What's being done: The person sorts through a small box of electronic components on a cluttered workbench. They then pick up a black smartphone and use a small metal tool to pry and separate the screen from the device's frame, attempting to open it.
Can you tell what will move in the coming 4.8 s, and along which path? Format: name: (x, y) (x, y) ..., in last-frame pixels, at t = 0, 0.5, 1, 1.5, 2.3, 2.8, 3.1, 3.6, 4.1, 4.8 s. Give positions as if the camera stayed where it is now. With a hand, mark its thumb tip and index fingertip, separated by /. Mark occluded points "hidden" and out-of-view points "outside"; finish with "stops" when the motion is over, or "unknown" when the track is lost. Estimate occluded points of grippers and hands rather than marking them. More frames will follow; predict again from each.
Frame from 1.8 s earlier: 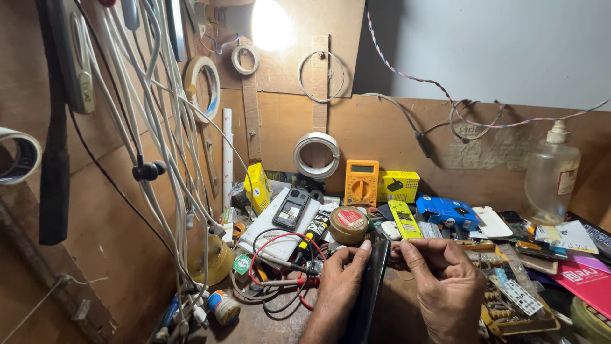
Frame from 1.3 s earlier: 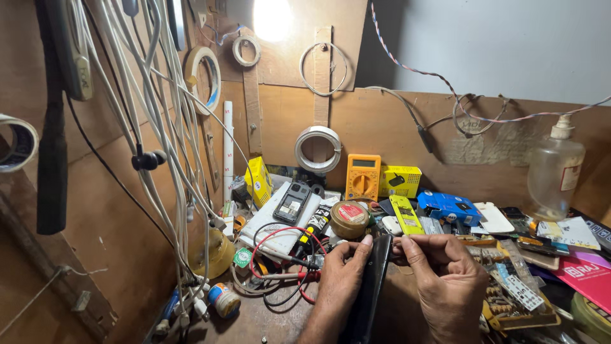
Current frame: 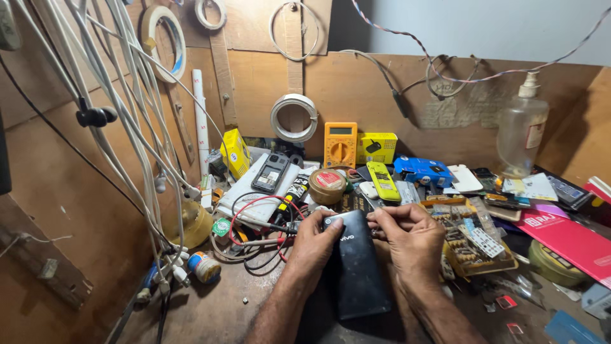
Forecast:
black smartphone: (355, 264) (342, 221) (387, 224) (356, 239) (309, 222) (309, 221) (308, 221) stops
thin metal pry tool: (372, 206) (394, 209) hidden hidden (337, 230) (336, 232) (334, 236) (333, 238) (336, 236) (340, 236)
left hand: (341, 221)/(342, 220) (313, 190)/(318, 189) (337, 200)/(379, 226) (354, 224)/(354, 219) (308, 192)/(308, 195) (306, 192)/(306, 192) (301, 192)/(307, 192) (298, 192)/(304, 192) (303, 191)/(302, 196) (306, 192)/(290, 200)
right hand: (378, 211)/(381, 211) (410, 198)/(405, 200) (452, 184)/(460, 189) (448, 189)/(452, 191) (342, 231)/(341, 228) (347, 231)/(346, 230) (346, 232)/(346, 230) stops

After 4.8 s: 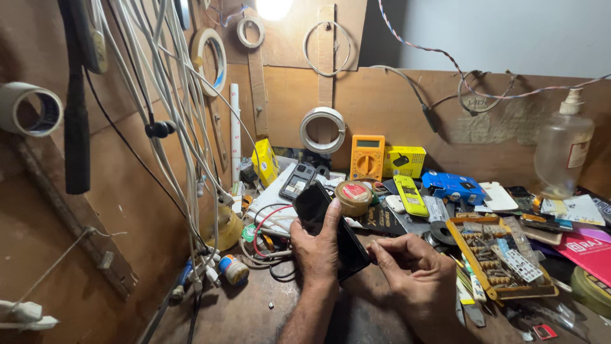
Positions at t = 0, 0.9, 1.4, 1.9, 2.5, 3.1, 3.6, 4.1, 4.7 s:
black smartphone: (332, 232) (334, 232) (335, 234) (335, 233) (336, 237) (343, 245) stops
thin metal pry tool: (368, 249) (372, 246) (373, 245) (372, 247) (365, 246) (359, 247) (354, 248) (355, 251) (358, 255)
left hand: (336, 204)/(319, 211) (338, 203)/(295, 219) (339, 205)/(297, 223) (342, 205)/(297, 221) (332, 203)/(333, 211) (334, 202)/(342, 220) (332, 198)/(345, 229) stops

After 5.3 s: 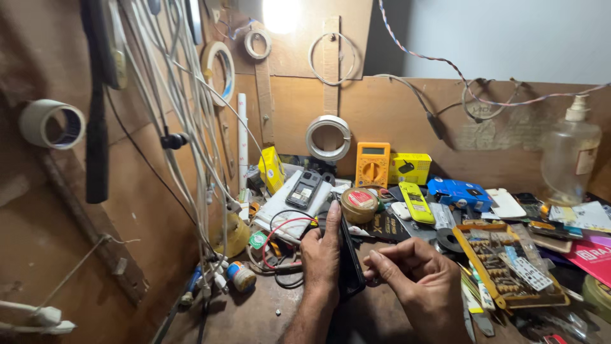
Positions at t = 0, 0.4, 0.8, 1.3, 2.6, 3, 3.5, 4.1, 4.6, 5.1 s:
black smartphone: (347, 251) (340, 251) (345, 246) (346, 249) (338, 238) (355, 234) stops
thin metal pry tool: (366, 263) (364, 270) (376, 275) (391, 281) (391, 281) (391, 281) (391, 281) (393, 273) (394, 267) (392, 265)
left hand: (333, 206)/(340, 236) (324, 206)/(338, 235) (341, 209)/(334, 226) (347, 214)/(312, 231) (326, 203)/(334, 225) (351, 212)/(341, 207) (358, 219)/(350, 216) (352, 217)/(353, 221) stops
right hand: (378, 259)/(378, 256) (367, 266)/(368, 267) (383, 265)/(393, 266) (382, 257)/(386, 254) (365, 283)/(366, 269) (389, 259)/(390, 242) (386, 258)/(397, 243) (385, 280)/(406, 277) (391, 270)/(394, 267) (395, 273)/(394, 271)

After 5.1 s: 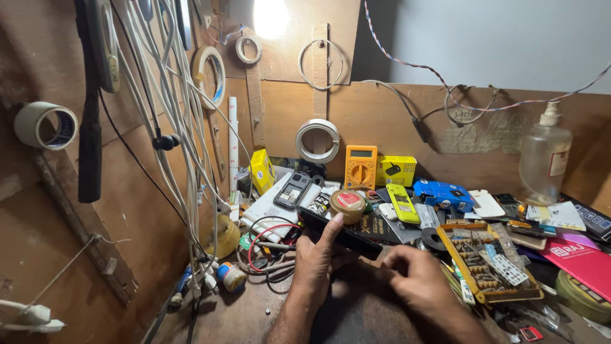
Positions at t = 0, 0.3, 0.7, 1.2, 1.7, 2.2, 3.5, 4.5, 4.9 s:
thin metal pry tool: (380, 265) (384, 242) (384, 256) (386, 263) (384, 245) (386, 231) (385, 232) (383, 239) (383, 238)
left hand: (339, 219)/(345, 225) (340, 220)/(341, 224) (340, 221)/(337, 220) (340, 221)/(334, 217) (345, 222)/(336, 216) (349, 219)/(337, 222) (350, 220)/(337, 223) (352, 221)/(335, 220) (352, 219)/(332, 221)
right hand: (383, 273)/(382, 270) (400, 251)/(395, 236) (389, 258)/(387, 257) (389, 264)/(391, 259) (402, 240)/(399, 234) (397, 240)/(396, 235) (395, 246)/(395, 241) stops

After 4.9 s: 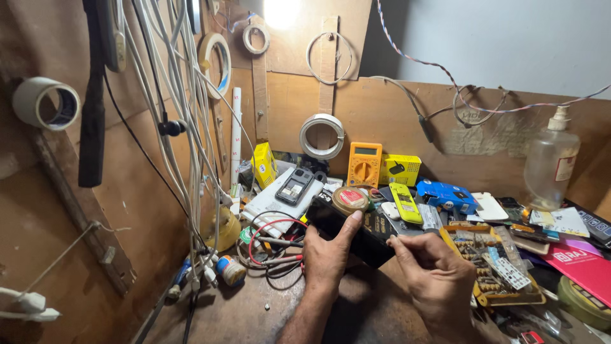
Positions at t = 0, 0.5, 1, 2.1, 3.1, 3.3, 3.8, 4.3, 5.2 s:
left hand: (358, 215)/(336, 217) (350, 217)/(344, 216) (357, 215)/(327, 233) (363, 214)/(329, 235) (363, 214)/(324, 240) (361, 214)/(329, 238) (349, 220)/(341, 222) (346, 221)/(342, 215) (357, 217)/(347, 215)
right hand: (397, 246)/(398, 240) (400, 244)/(401, 240) (403, 245)/(404, 242) (406, 245)/(408, 242) (385, 260)/(391, 246) (388, 254)/(395, 242) (401, 245)/(402, 242) (398, 246)/(401, 243) (394, 246)/(396, 242)

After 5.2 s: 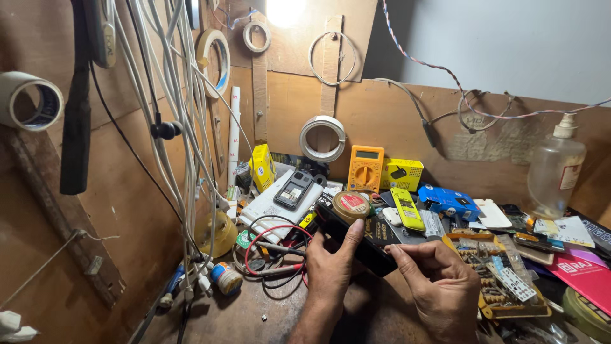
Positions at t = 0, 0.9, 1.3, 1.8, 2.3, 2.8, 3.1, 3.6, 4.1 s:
thin metal pry tool: (387, 247) (392, 249) (388, 245) (393, 264) (390, 268) (395, 239) (391, 254) stops
left hand: (359, 223)/(348, 220) (368, 225)/(350, 219) (368, 225)/(348, 215) (346, 219)/(351, 224) (342, 220)/(351, 227) (344, 218)/(349, 225) (349, 219)/(346, 225) (359, 220)/(330, 223) (362, 222)/(309, 236)
right hand: (397, 254)/(399, 250) (399, 254)/(401, 249) (394, 254)/(395, 248) (397, 261)/(402, 262) (390, 268)/(393, 268) (403, 252)/(404, 250) (414, 248)/(417, 240) (406, 256)/(409, 247) (407, 254)/(404, 246)

